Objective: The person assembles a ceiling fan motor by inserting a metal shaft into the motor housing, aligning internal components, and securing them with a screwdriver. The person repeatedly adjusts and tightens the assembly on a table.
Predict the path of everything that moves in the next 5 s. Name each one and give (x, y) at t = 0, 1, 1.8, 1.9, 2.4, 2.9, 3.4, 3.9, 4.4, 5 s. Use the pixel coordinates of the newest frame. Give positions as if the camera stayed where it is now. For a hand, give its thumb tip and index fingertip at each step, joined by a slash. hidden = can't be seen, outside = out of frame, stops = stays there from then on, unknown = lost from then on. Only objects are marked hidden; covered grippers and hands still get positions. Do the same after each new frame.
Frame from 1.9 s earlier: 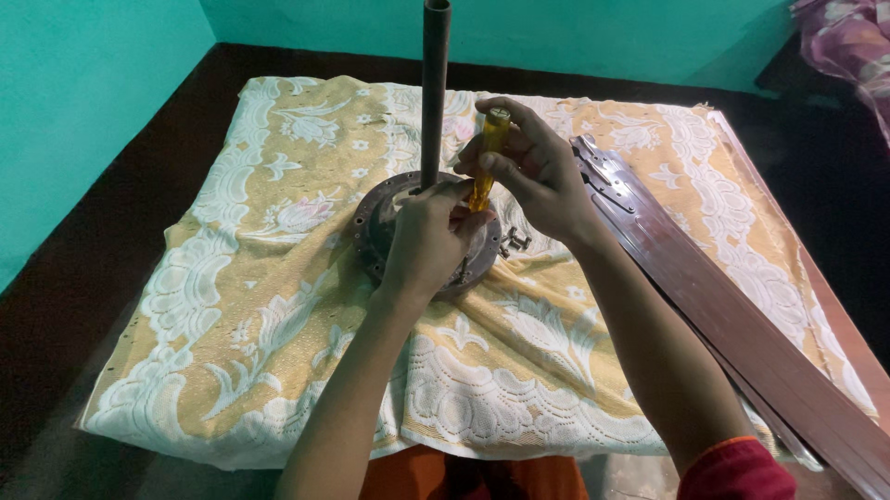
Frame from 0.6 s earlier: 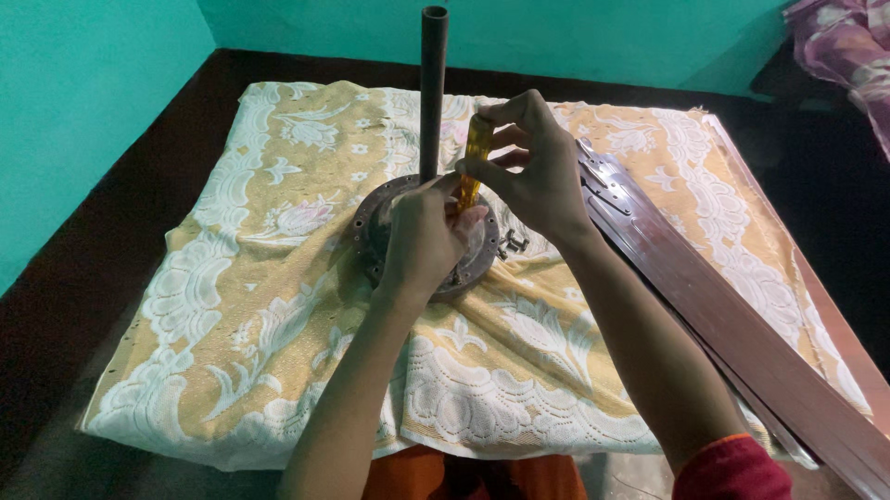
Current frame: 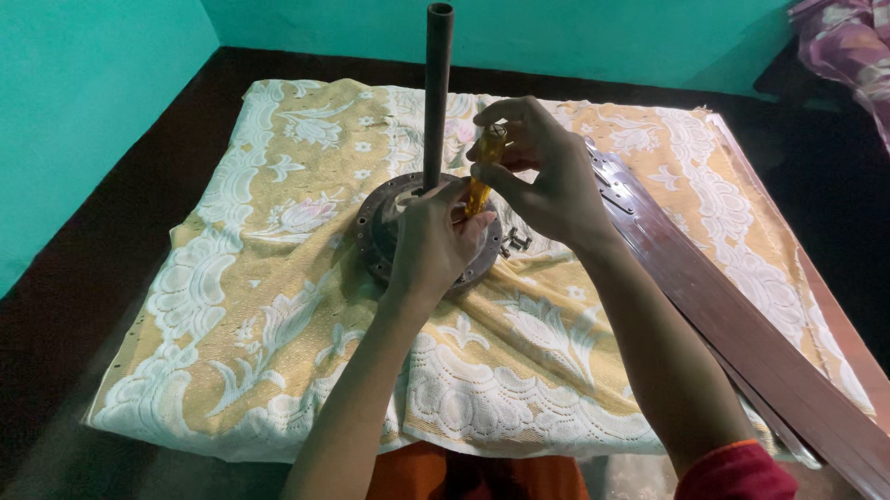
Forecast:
yellow-handled screwdriver: (478, 197) (482, 201) (481, 203) (478, 208) (477, 208) (442, 195) (409, 210) (399, 228) stops
left hand: (489, 214)/(485, 192) (489, 218)/(488, 204) (491, 216)/(491, 200) (499, 217)/(492, 203) (496, 215)/(485, 204) (457, 203)/(453, 203) (419, 207)/(419, 206) (410, 221)/(416, 233) (410, 218)/(417, 241) (410, 218)/(417, 234)
right hand: (475, 168)/(485, 123) (485, 166)/(479, 122) (480, 170)/(483, 124) (470, 176)/(483, 129) (464, 175)/(456, 139) (503, 172)/(484, 137) (459, 274)/(458, 269) (466, 264)/(461, 262) (463, 280)/(463, 273) (464, 273)/(460, 269)

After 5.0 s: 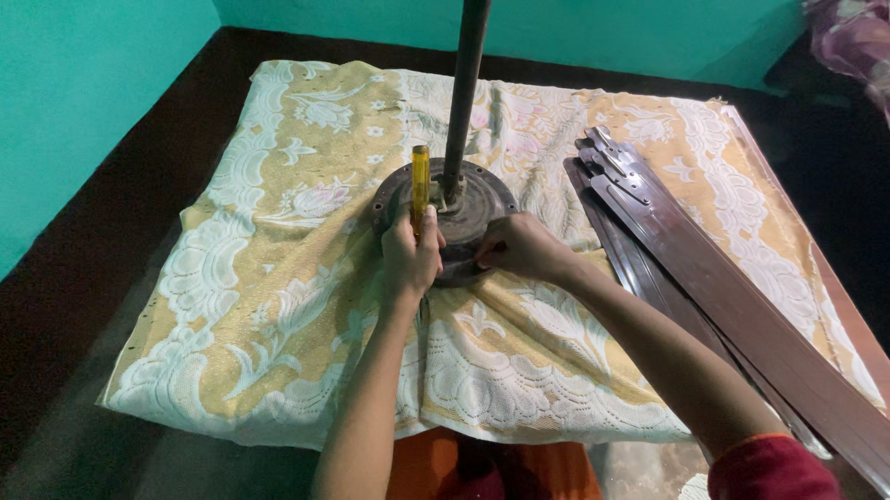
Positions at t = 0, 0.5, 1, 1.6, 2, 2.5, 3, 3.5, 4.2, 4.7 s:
yellow-handled screwdriver: (419, 221) (418, 218) (418, 222) (412, 218) (413, 191) (428, 157) (413, 167) (399, 169) (380, 172) (380, 172)
left hand: (429, 206)/(434, 222) (429, 205)/(434, 213) (430, 205)/(433, 218) (428, 201)/(428, 218) (469, 197)/(428, 178) (468, 171)/(454, 176) (405, 140)/(410, 149) (409, 195)/(378, 133) (478, 162)/(462, 195) (447, 222)/(409, 159)
right hand: (481, 263)/(476, 259) (482, 261)/(494, 261) (484, 267)/(502, 256) (477, 262)/(475, 260) (543, 278)/(534, 274) (488, 283)/(518, 178) (486, 280)/(518, 180) (489, 284)/(515, 179) (483, 281)/(515, 174) (481, 282)/(511, 177)

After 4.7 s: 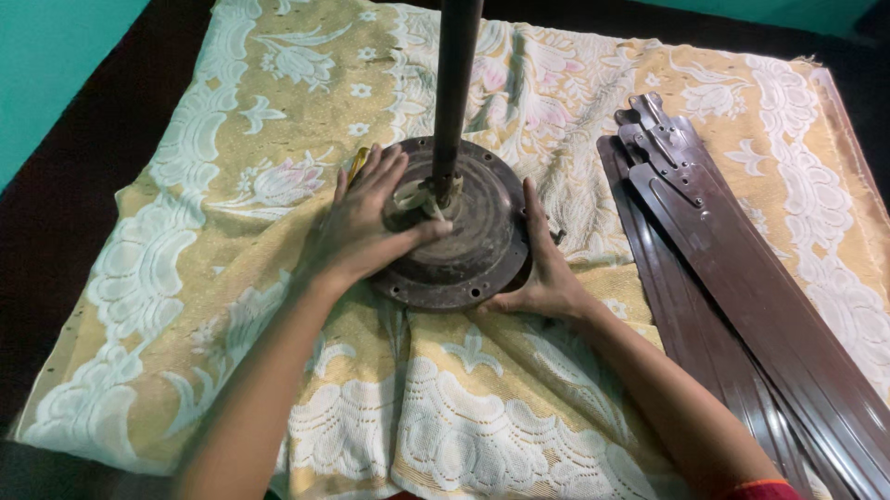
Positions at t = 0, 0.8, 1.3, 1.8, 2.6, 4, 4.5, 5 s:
dark motor cover with long metal shaft: (444, 217) (445, 220) (442, 223) (443, 224) (450, 212) (469, 228) (487, 175) (476, 224)
round lower motor housing: hidden hidden hidden hidden hidden (436, 256) (427, 254) (458, 250)
left hand: (448, 237)/(406, 151) (467, 216)/(452, 181) (462, 222)/(448, 180) (452, 237)/(451, 195) (467, 205)/(454, 178) (440, 311)/(368, 220) (428, 339)/(377, 219) (418, 314)/(381, 246)
right hand: (485, 313)/(534, 180) (485, 315)/(538, 183) (479, 318)/(538, 188) (485, 328)/(542, 192) (475, 309)/(568, 193) (468, 146)/(483, 178) (506, 49)/(524, 106) (480, 133)/(490, 168)

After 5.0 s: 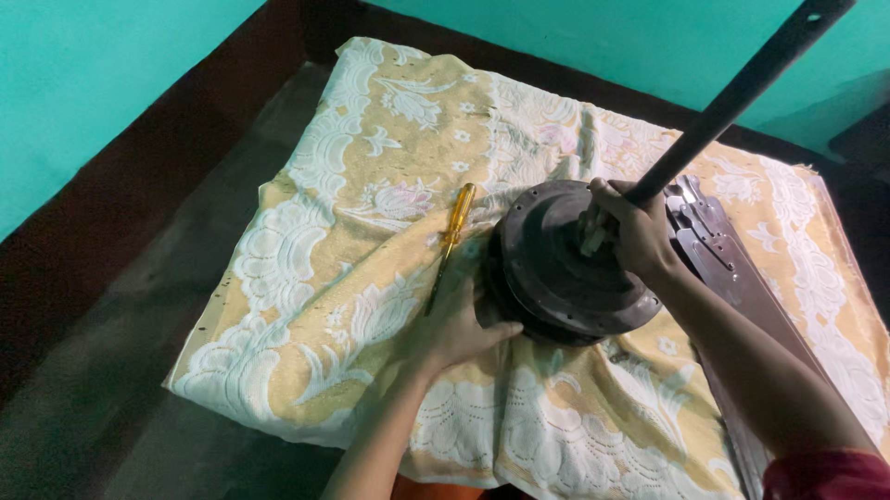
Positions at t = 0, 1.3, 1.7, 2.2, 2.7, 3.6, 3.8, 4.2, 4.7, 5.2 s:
dark motor cover with long metal shaft: (580, 256) (569, 250) stops
left hand: (518, 325)/(484, 263) (496, 281)/(499, 285) (495, 278)/(500, 282) (495, 275)/(500, 283) (479, 273)/(494, 291) (467, 280)/(446, 261) (459, 286)/(453, 259) (452, 284)/(452, 251) (434, 264)/(438, 236) (458, 283)/(445, 253)
right hand: (597, 184)/(602, 213) (595, 186)/(600, 213) (593, 188)/(602, 212) (586, 200)/(583, 208) (562, 230)/(562, 206) (559, 233)/(569, 205) (565, 238)/(576, 218) (568, 238)/(582, 221) (564, 232)/(583, 218) (557, 235)/(568, 207)

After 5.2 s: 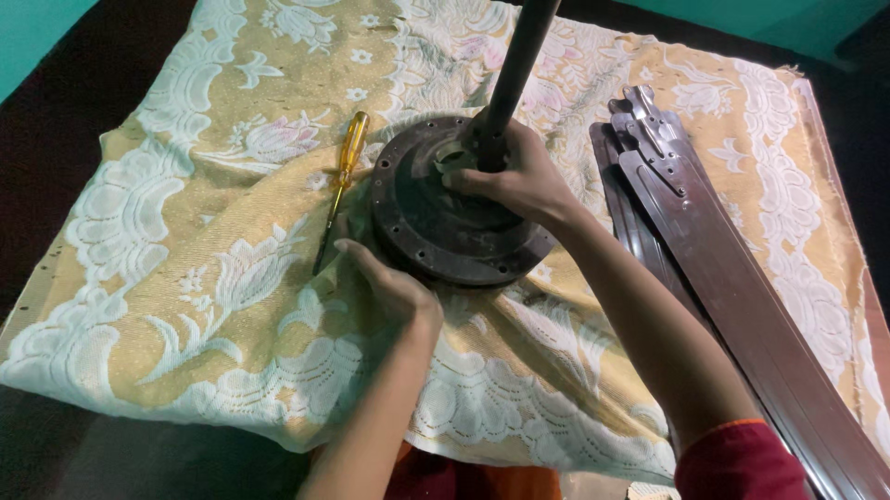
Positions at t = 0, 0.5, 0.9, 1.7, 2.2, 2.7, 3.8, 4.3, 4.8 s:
dark motor cover with long metal shaft: (464, 196) (464, 183) (472, 185) (461, 184) (466, 185) (438, 194) (445, 193) (456, 192) (461, 192)
left hand: (330, 240)/(338, 205) (291, 168)/(337, 143) (344, 203)/(381, 180) (328, 209)/(366, 175) (333, 215)/(370, 190) (326, 223)/(350, 190) (327, 218)/(355, 182) (333, 212)/(361, 171) (333, 213)/(359, 175)
right hand: (455, 177)/(471, 143) (454, 150)/(482, 138) (477, 159)/(464, 112) (467, 151)/(454, 113) (471, 148)/(463, 113) (500, 81)/(490, 46) (483, 116)/(494, 79) (467, 251)/(500, 145) (466, 250)/(503, 143)

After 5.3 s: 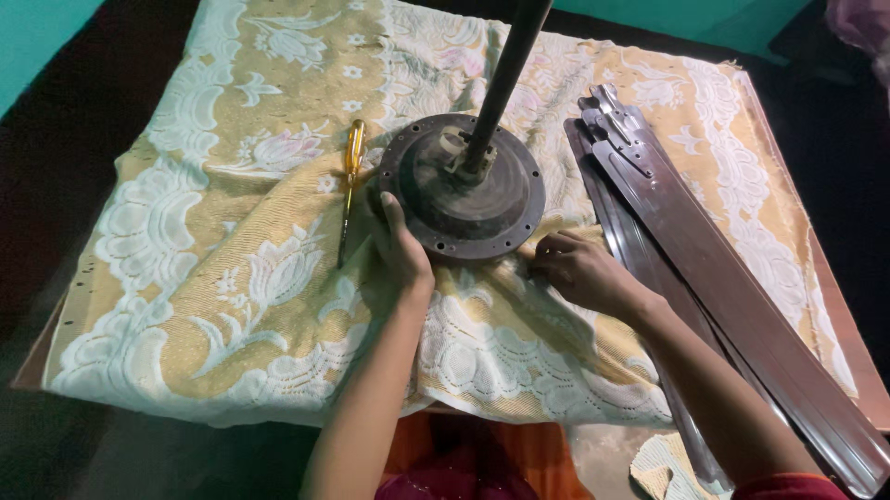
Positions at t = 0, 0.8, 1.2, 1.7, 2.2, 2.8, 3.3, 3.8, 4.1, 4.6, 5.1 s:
left hand: (389, 201)/(368, 191) (391, 204)/(379, 190) (395, 206)/(381, 197) (392, 201)/(379, 188) (396, 201)/(376, 191) (440, 252)/(439, 245) (442, 250)/(443, 240) (433, 236)/(433, 229) (430, 232)/(430, 226) (434, 234)/(432, 229) (451, 233)/(444, 227)
right hand: (539, 276)/(527, 270) (457, 240)/(443, 233) (460, 239)/(448, 235) (462, 241)/(448, 234) (461, 234)/(449, 226) (483, 252)/(465, 241) (467, 262)/(449, 247) (463, 261)/(442, 245) (463, 261)/(442, 246) (467, 260)/(447, 246) (503, 374)/(493, 361)

